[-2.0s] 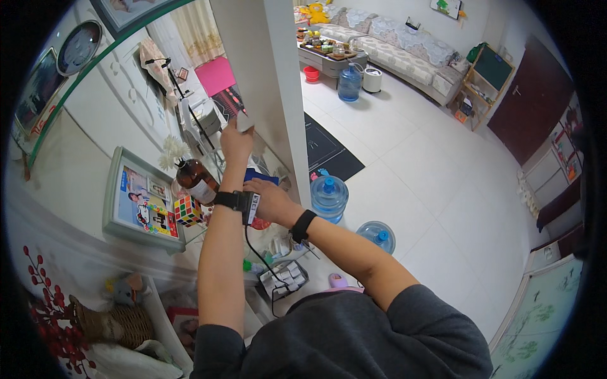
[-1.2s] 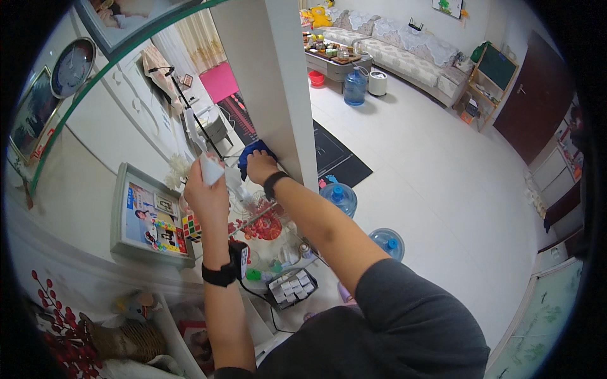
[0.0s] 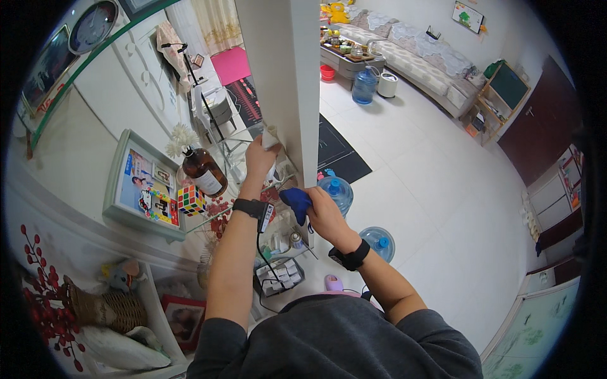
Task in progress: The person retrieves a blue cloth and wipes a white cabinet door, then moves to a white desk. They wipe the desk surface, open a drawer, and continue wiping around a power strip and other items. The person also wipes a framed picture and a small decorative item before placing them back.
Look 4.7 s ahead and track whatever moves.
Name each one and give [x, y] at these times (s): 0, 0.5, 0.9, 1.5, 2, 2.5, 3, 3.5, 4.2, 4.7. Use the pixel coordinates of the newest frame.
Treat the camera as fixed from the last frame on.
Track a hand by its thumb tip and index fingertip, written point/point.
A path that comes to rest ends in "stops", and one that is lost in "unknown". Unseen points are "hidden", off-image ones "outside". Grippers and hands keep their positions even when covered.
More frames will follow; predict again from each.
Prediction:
blue cloth: [296, 202] [293, 205] [245, 208] [250, 187] [263, 196] [273, 196] [233, 174] [221, 177] [383, 279] [476, 361]
white face mask: [269, 139] [221, 177] [200, 174] [220, 154] [234, 150] [239, 141] [188, 220] [191, 238] [289, 224] [492, 317]
brown bottle with white flowers: [205, 172] [205, 172] [205, 164] [230, 143] [244, 135] [252, 130] [252, 128] [252, 128] hidden hidden
small white vase: [275, 159] [275, 145] [275, 145] [275, 145] [275, 145] [275, 145] [275, 145] hidden hidden hidden
left hand: [279, 145]/[270, 139] [228, 166]/[212, 159] [208, 171]/[180, 162] [231, 152]/[211, 142] [244, 144]/[226, 135] [253, 142]/[236, 134] [194, 209]/[183, 206] [196, 227]/[186, 223] [303, 211]/[278, 198] [501, 315]/[501, 311]
right hand: [311, 206]/[303, 192] [307, 208]/[299, 193] [238, 192]/[233, 163] [236, 165]/[243, 147] [260, 179]/[260, 154] [276, 182]/[272, 164] [240, 195]/[225, 181] [231, 192]/[219, 182] [392, 278]/[384, 269] [481, 360]/[476, 363]

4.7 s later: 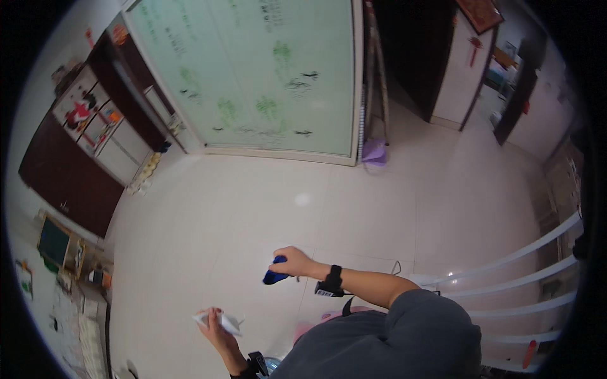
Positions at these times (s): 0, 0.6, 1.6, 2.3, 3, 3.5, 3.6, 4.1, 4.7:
blue cloth: [275, 272] [299, 178] [359, 106] [356, 85] [366, 76] [363, 68] [365, 67] [400, 70] [401, 71]
white face mask: [220, 322] [260, 151] [356, 93] [343, 79] [352, 68] [346, 55] [333, 46] outside hidden
pale green sliding cabinet door: [289, 76] [289, 76] [304, 27] [297, 20] [265, 13] stops
left hand: [210, 310]/[207, 309] [252, 131]/[256, 128] [301, 52]/[291, 58] [282, 53]/[274, 66] [333, 51]/[326, 46] [341, 52]/[341, 50] [328, 44]/[328, 44] outside outside
right hand: [270, 268]/[277, 264] [289, 168]/[289, 156] [362, 96]/[364, 103] [355, 77]/[356, 82] [364, 67]/[364, 74] [362, 59]/[360, 62] [363, 60]/[359, 60] [401, 63]/[398, 62] [409, 63]/[408, 65]

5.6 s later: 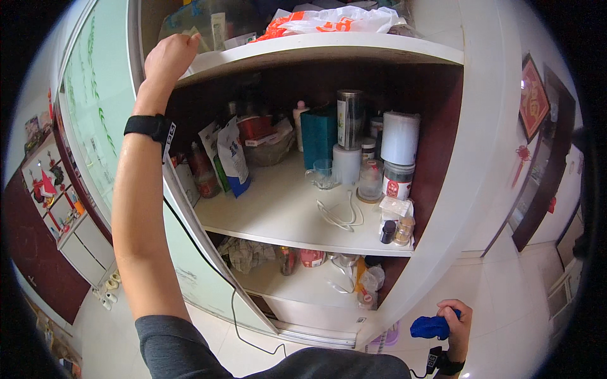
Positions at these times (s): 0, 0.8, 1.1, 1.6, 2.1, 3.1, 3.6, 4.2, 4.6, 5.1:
blue cloth: [431, 327] [423, 335] [416, 333] [401, 332] [409, 337] [338, 352] outside [114, 336] [84, 355] [70, 328]
pale green sliding cabinet door: [104, 142] [123, 146] [123, 159] [174, 218] [229, 222] [190, 251] [190, 251] [190, 251] hidden hidden
left hand: [199, 37]/[188, 49] [180, 194]/[165, 197] [187, 218]/[182, 220] [256, 237]/[237, 228] [336, 269]/[327, 243] [286, 337]/[286, 307] outside [108, 376]/[107, 373] outside [63, 350]/[63, 350]
right hand: [445, 309]/[440, 306] [436, 318]/[430, 318] [425, 315]/[419, 315] [408, 312]/[405, 313] [414, 314]/[409, 317] [332, 336]/[331, 334] [169, 369]/[176, 373] [103, 324]/[108, 329] [76, 348]/[80, 351] [63, 318]/[66, 324]

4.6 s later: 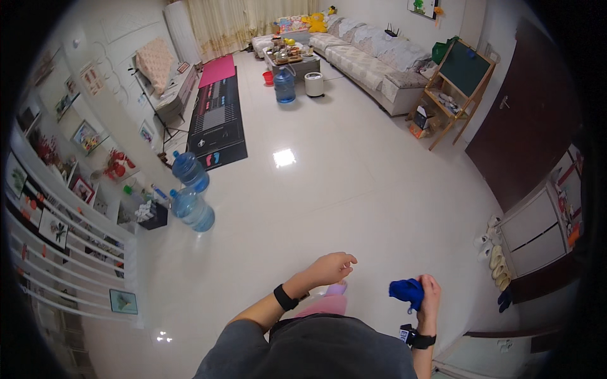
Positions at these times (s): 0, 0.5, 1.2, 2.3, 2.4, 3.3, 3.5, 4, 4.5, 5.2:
blue cloth: [407, 292] [466, 224] [430, 125] [313, 63] [296, 60] [261, 54] [238, 52] [205, 61] [185, 77] [172, 93]
left hand: [350, 270]/[354, 264] [435, 187]/[436, 182] [405, 124]/[401, 121] [280, 92]/[275, 96] [275, 95]/[272, 99] [226, 70]/[224, 72] [215, 70]/[213, 73] [191, 76]/[190, 78] [179, 84]/[179, 86] [176, 100]/[175, 103]
right hand: [425, 275]/[417, 280] [482, 214]/[474, 217] [434, 122]/[428, 122] [312, 59]/[312, 62] [296, 56]/[295, 59] [259, 51]/[260, 53] [236, 51]/[238, 52] [204, 59]/[205, 61] [183, 76]/[185, 77] [174, 93]/[172, 92]

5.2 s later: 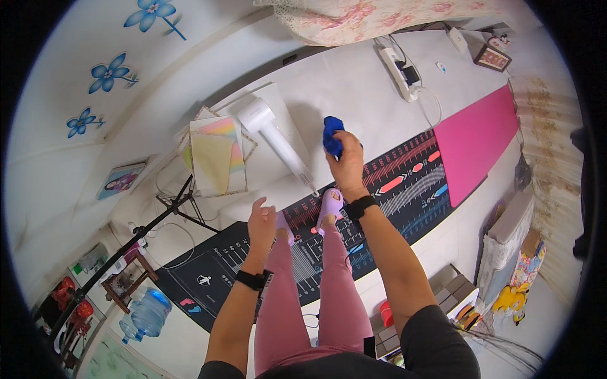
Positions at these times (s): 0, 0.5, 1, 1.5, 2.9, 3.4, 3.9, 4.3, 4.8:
blue cloth: [333, 135] [330, 158] [311, 108] [342, 148] [344, 136] [243, 210] [315, 130] [295, 71] [347, 133]
white hair dryer: [272, 135] [268, 130] [264, 137] [262, 138] [225, 211] [210, 228] [237, 204] [302, 155] [337, 107]
left hand: [273, 208]/[266, 198] [297, 162]/[268, 152] [284, 174]/[261, 162] [278, 177]/[262, 164] [266, 234]/[241, 226] [254, 254]/[226, 244] [271, 243]/[244, 226] [315, 209]/[293, 192] [327, 151]/[310, 143]
right hand: [329, 153]/[336, 137] [332, 184]/[326, 167] [310, 134]/[302, 113] [342, 175]/[336, 152] [347, 160]/[347, 146] [250, 224]/[243, 218] [321, 150]/[317, 135] [301, 84]/[293, 70] [358, 154]/[346, 137]

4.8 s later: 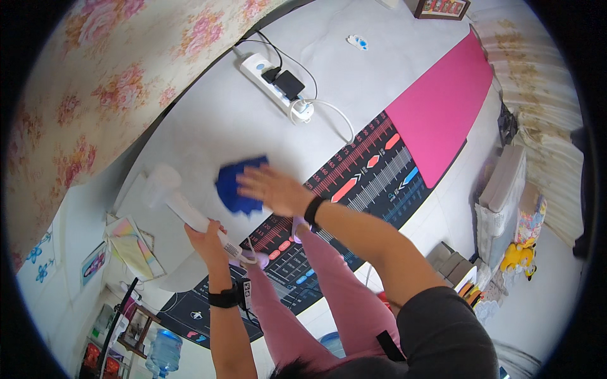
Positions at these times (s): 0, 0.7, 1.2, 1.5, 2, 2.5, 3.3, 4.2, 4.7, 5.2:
blue cloth: [240, 185] [248, 141] [248, 163] [248, 163] [248, 163] [248, 163] [248, 163] [296, 164] [328, 96] [335, 97]
white hair dryer: [180, 202] [198, 187] [201, 188] [201, 188] [201, 188] [201, 188] [229, 218] [230, 252] [319, 190] [322, 199]
left hand: [216, 221]/[199, 215] [221, 202]/[204, 196] [217, 200]/[189, 192] [307, 151]/[270, 133] [322, 135]/[296, 120] [285, 130]/[251, 124] [272, 256]/[262, 233] [279, 291]/[265, 268] [360, 227]/[338, 217] [368, 237]/[349, 221]
right hand: [263, 201]/[241, 189] [254, 171]/[243, 147] [313, 115]/[316, 102] [301, 107]/[305, 108] [277, 130]/[284, 133] [319, 124]/[322, 128] [256, 233]/[259, 232] [297, 178]/[283, 159] [329, 100]/[320, 81] [343, 54]/[344, 36]

